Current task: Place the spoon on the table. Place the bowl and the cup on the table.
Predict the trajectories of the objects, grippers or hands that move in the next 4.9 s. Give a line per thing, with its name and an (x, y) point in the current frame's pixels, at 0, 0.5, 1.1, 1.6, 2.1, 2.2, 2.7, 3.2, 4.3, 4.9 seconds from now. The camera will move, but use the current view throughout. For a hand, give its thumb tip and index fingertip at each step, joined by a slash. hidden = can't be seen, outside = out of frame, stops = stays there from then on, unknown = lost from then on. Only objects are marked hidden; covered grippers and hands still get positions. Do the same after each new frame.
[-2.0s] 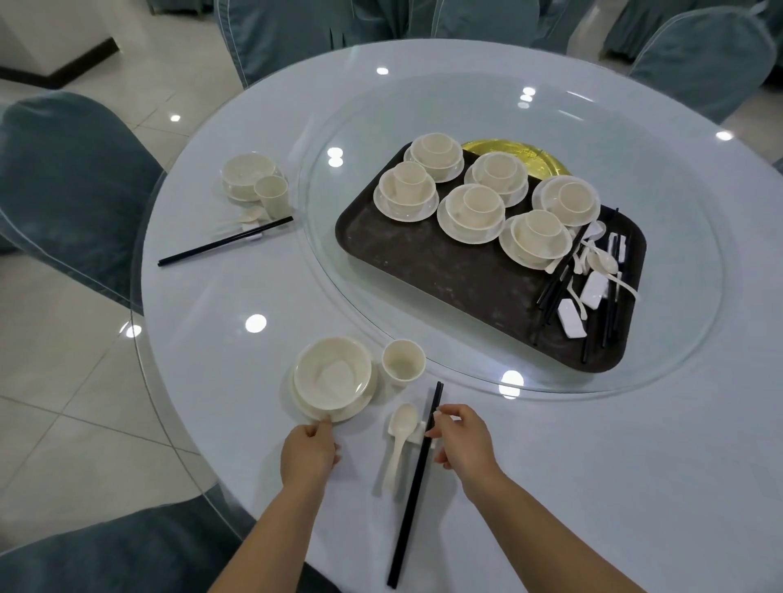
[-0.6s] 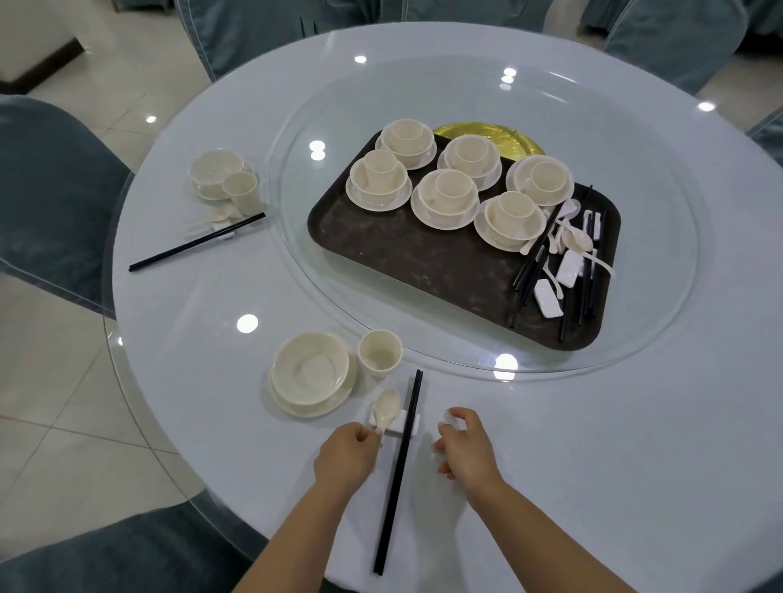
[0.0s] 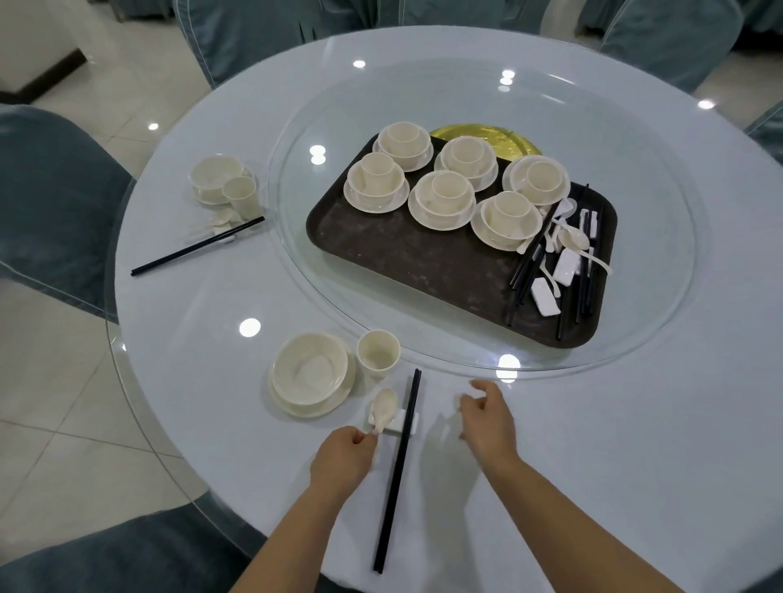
dark brown serving tray: (461, 240) (461, 240) (461, 240) (464, 237) (477, 234) (481, 232) (497, 235) stops
round glass turntable: (483, 215) (483, 215) (483, 215) (486, 220) (486, 220) (487, 219) (472, 215) (453, 204) stops
left hand: (371, 429)/(354, 451) (370, 432)/(354, 453) (366, 394)/(356, 426) (415, 364)/(413, 392) (461, 387)/(465, 414) (469, 389)/(470, 414) (553, 380)/(550, 411) (718, 440)/(716, 472) outside (778, 360)/(771, 379)
right hand: (466, 396)/(468, 382) (459, 395)/(463, 380) (486, 365)/(501, 325) (512, 376)/(517, 327) (549, 373)/(555, 325) (554, 366)/(566, 322) (622, 386)/(639, 339) outside outside outside/(782, 319)

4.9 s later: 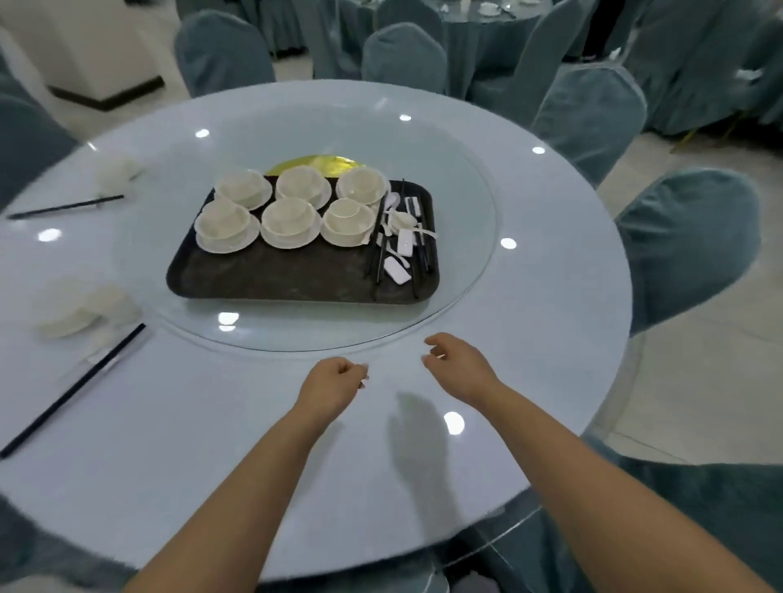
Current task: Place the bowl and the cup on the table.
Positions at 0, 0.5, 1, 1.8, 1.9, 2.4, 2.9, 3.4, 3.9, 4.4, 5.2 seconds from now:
dark brown serving tray: (308, 240) (314, 248) (318, 249) (351, 238) (355, 237) (368, 237) (372, 233) (377, 225) (373, 227) (363, 229) (363, 229)
round glass turntable: (306, 224) (328, 230) (334, 231) (349, 227) (348, 228) (348, 226) (346, 226) (354, 220) (352, 216) (341, 218) (341, 218)
small white plate: (228, 234) (228, 234) (228, 234) (228, 234) (228, 234) (228, 234) (270, 284) (289, 307) (302, 397) (293, 410) (283, 419)
small white bowl: (223, 223) (223, 223) (223, 223) (223, 223) (223, 223) (223, 223) (261, 278) (278, 306) (296, 394) (294, 405) (285, 411)
small white cup: (220, 215) (220, 215) (220, 215) (220, 215) (220, 215) (220, 215) (258, 265) (275, 286) (291, 375) (290, 388) (273, 400)
left hand: (364, 362)/(364, 381) (348, 326)/(345, 344) (357, 341)/(355, 355) (319, 304)/(325, 311) (309, 298)/(314, 304) (297, 285)/(297, 287) (285, 280)/(280, 286) (278, 313)/(278, 309) (284, 420)/(278, 414) (266, 429)/(254, 418) (248, 423)/(248, 401)
right hand: (425, 354)/(426, 339) (387, 312)/(388, 283) (405, 309)/(397, 287) (369, 283)/(363, 269) (360, 284)/(356, 269) (378, 283)/(372, 270) (383, 282)/(379, 272) (384, 284)/(379, 273) (382, 303)/(384, 276) (359, 374)/(346, 361) (289, 397)/(270, 384)

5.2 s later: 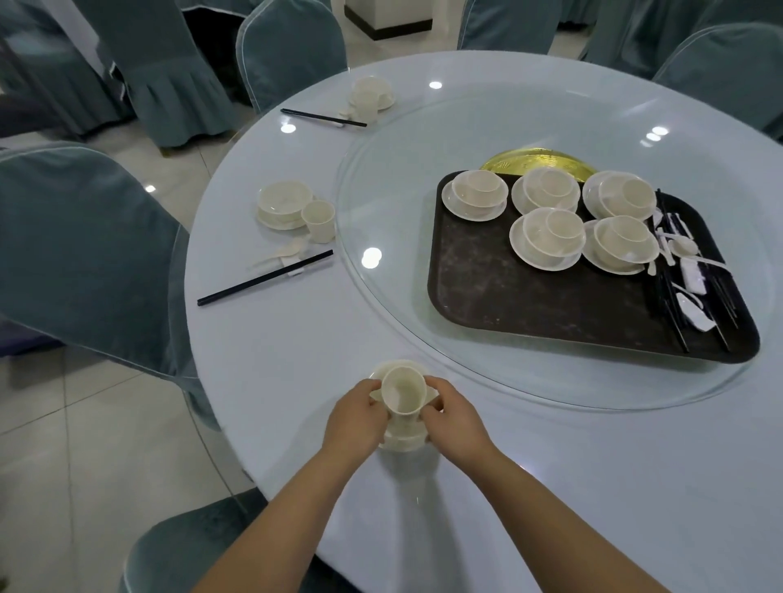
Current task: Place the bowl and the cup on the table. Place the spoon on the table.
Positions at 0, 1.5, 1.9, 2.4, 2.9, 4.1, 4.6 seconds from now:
dark brown serving tray: (587, 267) (587, 267) (587, 267) (587, 267) (587, 267) (587, 267) (568, 260)
small white cup: (404, 390) (484, 397) (484, 397) (482, 393) (482, 400) (478, 405) (478, 405)
left hand: (378, 406)/(387, 382) (388, 407)/(358, 383) (387, 417)/(340, 391) (374, 405)/(364, 397) (372, 411)/(364, 385) (476, 324)/(461, 319) (549, 323)/(527, 313)
right hand: (426, 407)/(413, 379) (499, 462)/(487, 449) (489, 440)/(474, 434) (472, 423)/(499, 383) (465, 422)/(482, 386) (597, 379)/(611, 338) (657, 344)/(652, 331)

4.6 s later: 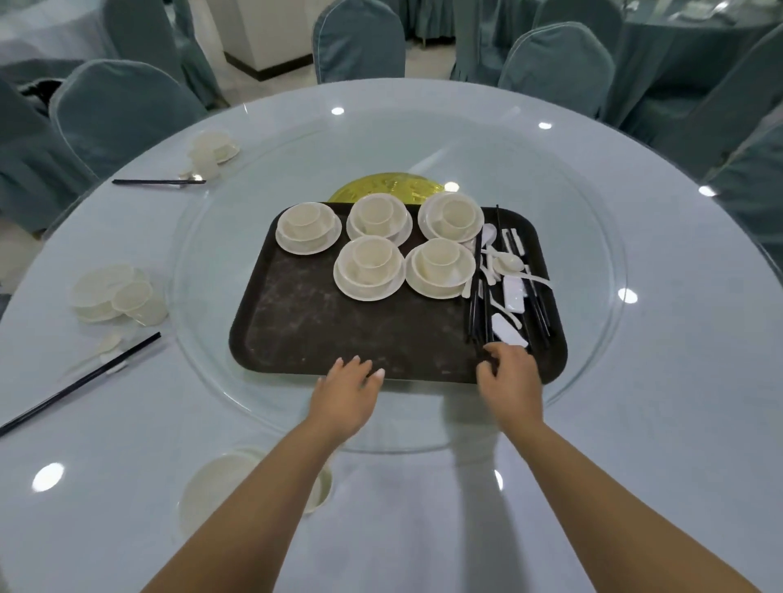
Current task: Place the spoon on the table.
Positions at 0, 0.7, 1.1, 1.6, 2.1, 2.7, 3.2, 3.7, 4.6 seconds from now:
white chopstick rest: (509, 330) (485, 340) (445, 373) (323, 562) (319, 561) (308, 558) (307, 561) (319, 557) (325, 555)
left hand: (377, 367)/(366, 357) (358, 379)/(352, 368) (365, 395)/(371, 387) (312, 538)/(312, 538) (261, 564)/(270, 572) (228, 567)/(238, 583) (270, 576)/(272, 588) (288, 571)/(298, 581) (372, 481)/(385, 491)
right hand: (488, 362)/(487, 347) (494, 349)/(497, 352) (464, 368)/(456, 377) (351, 531)/(346, 540) (352, 534)/(348, 540) (348, 537)/(345, 525) (322, 501)/(330, 472) (353, 525)/(358, 498) (475, 368)/(472, 372)

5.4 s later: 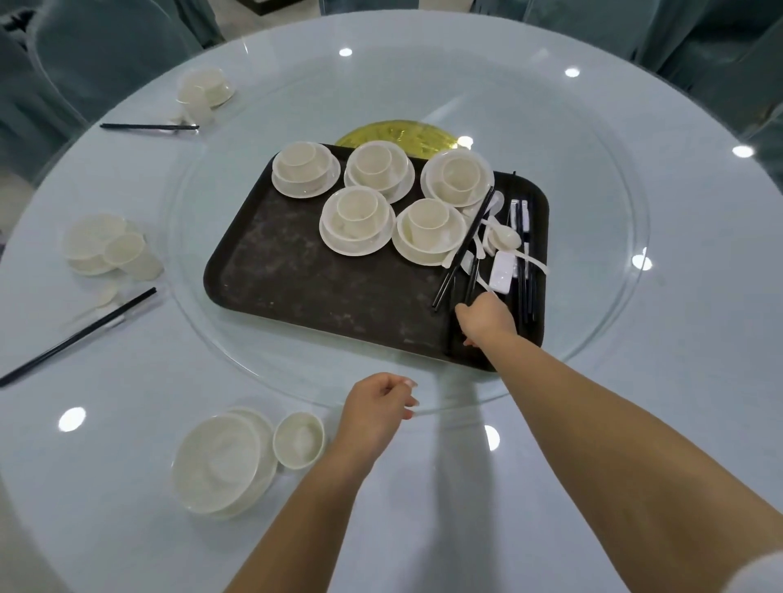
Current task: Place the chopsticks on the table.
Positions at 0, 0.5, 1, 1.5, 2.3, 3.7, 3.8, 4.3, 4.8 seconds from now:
pair of black chopsticks: (471, 281) (467, 318) (390, 429) (333, 508) (322, 575) (330, 568) stops
left hand: (404, 379)/(416, 386) (410, 402)/(419, 408) (397, 442)/(402, 434) (338, 531)/(353, 523) (323, 580)/(320, 584) (329, 569)/(332, 559) (327, 571)/(332, 559) (329, 562)/(328, 551) (347, 476)/(347, 483)
right hand: (464, 305)/(467, 322) (456, 349)/(463, 364) (389, 494)/(383, 506) (340, 466)/(340, 478) (326, 539)/(339, 539) (338, 530)/(344, 535) (337, 529)/(343, 535) (337, 524)/(348, 533) (432, 411)/(435, 421)

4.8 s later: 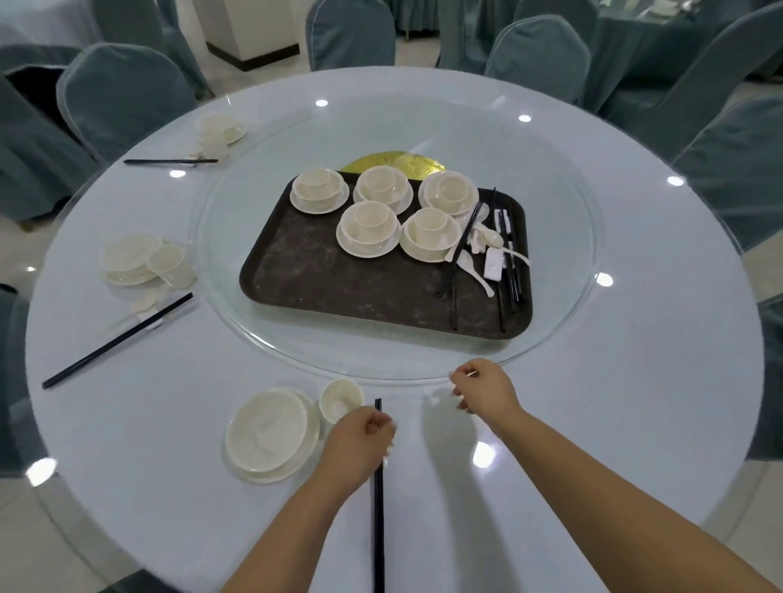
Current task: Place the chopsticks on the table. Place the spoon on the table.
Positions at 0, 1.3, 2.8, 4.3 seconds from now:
white ceramic spoon: (473, 271) (481, 269) (344, 477) (353, 476)
left hand: (390, 421)/(390, 427) (440, 317)/(437, 313) (343, 498)/(348, 520) (325, 484)/(327, 502)
right hand: (452, 370)/(455, 378) (484, 290)/(489, 301) (352, 496)/(346, 515) (353, 417)/(360, 397)

